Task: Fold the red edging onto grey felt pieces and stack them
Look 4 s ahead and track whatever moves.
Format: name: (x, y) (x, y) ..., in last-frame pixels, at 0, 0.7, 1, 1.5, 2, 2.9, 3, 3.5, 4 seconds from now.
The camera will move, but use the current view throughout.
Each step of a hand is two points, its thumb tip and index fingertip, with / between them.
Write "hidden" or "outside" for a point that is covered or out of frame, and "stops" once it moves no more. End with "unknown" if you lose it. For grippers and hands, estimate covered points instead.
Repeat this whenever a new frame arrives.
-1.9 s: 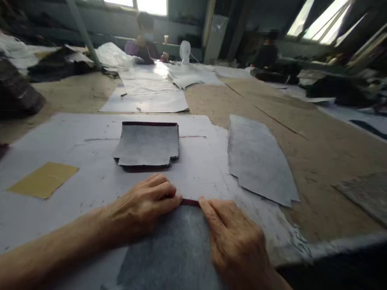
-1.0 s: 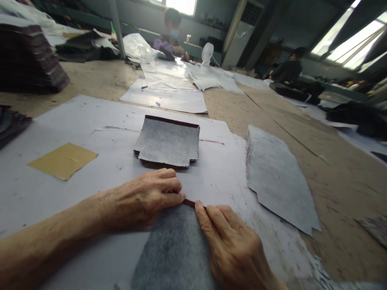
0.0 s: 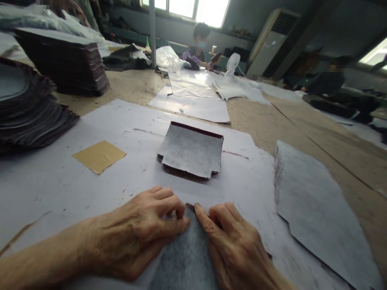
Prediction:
grey felt piece with red edging: (189, 258) (188, 259) (189, 264) (195, 244) (201, 222) (189, 153) (188, 153) (193, 152) (192, 153)
left hand: (171, 231)/(187, 232) (175, 226)/(183, 233) (173, 228)/(184, 232) (194, 215)/(195, 223) (167, 193)/(174, 201) (179, 121)/(180, 125) (179, 121)/(180, 125) (195, 160)/(202, 151) (192, 157)/(198, 147)
right hand: (213, 233)/(195, 206) (217, 226)/(192, 202) (214, 223)/(212, 221) (210, 222)/(208, 226) unknown

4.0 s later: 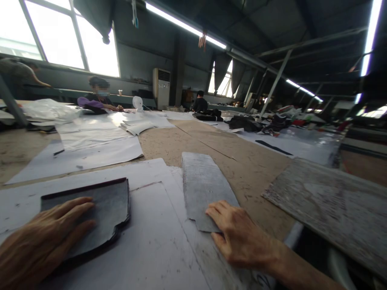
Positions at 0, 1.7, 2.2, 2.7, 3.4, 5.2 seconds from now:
grey felt piece with red edging: (91, 216) (81, 221) stops
grey felt piece with red edging: (207, 187) (231, 231) outside outside outside outside
left hand: (88, 224)/(96, 205) (186, 193)/(185, 197) (156, 271)/(158, 249) (156, 266)/(161, 255) (161, 261)/(174, 260) (139, 282)/(155, 274)
right hand: (219, 234)/(207, 222) (241, 253)/(228, 250) unknown

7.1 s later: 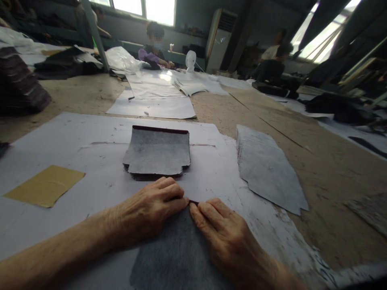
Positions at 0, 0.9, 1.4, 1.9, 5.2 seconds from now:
grey felt piece with red edging: (175, 250) (163, 241) (171, 230) (172, 231) (154, 194)
left hand: (174, 203)/(189, 207) (152, 208)/(172, 205) (157, 243)/(167, 228) (156, 241)/(166, 231) (142, 184)/(147, 189)
right hand: (204, 221)/(188, 210) (187, 210)/(173, 202) (186, 208)/(162, 190) (185, 203)/(164, 188) unknown

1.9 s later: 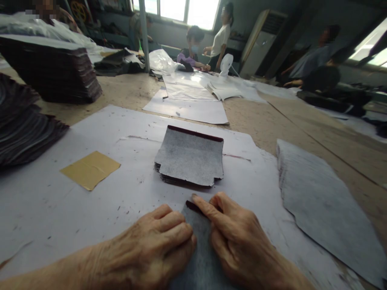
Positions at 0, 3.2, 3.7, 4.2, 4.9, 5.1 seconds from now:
grey felt piece with red edging: (203, 258) (187, 208) (196, 204) (204, 218) (190, 157) (190, 158)
left hand: (188, 269)/(195, 255) (176, 192)/(179, 199) (167, 182)/(166, 193) (175, 184)/(173, 187) (174, 128)/(169, 136) (172, 133)/(167, 137)

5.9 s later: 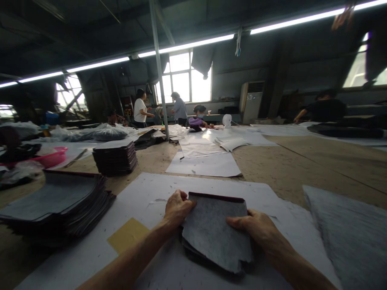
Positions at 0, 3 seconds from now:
stack of red-edged felt pieces: (216, 235) (297, 269)
right hand: (228, 216)/(232, 216) (236, 210)/(236, 215)

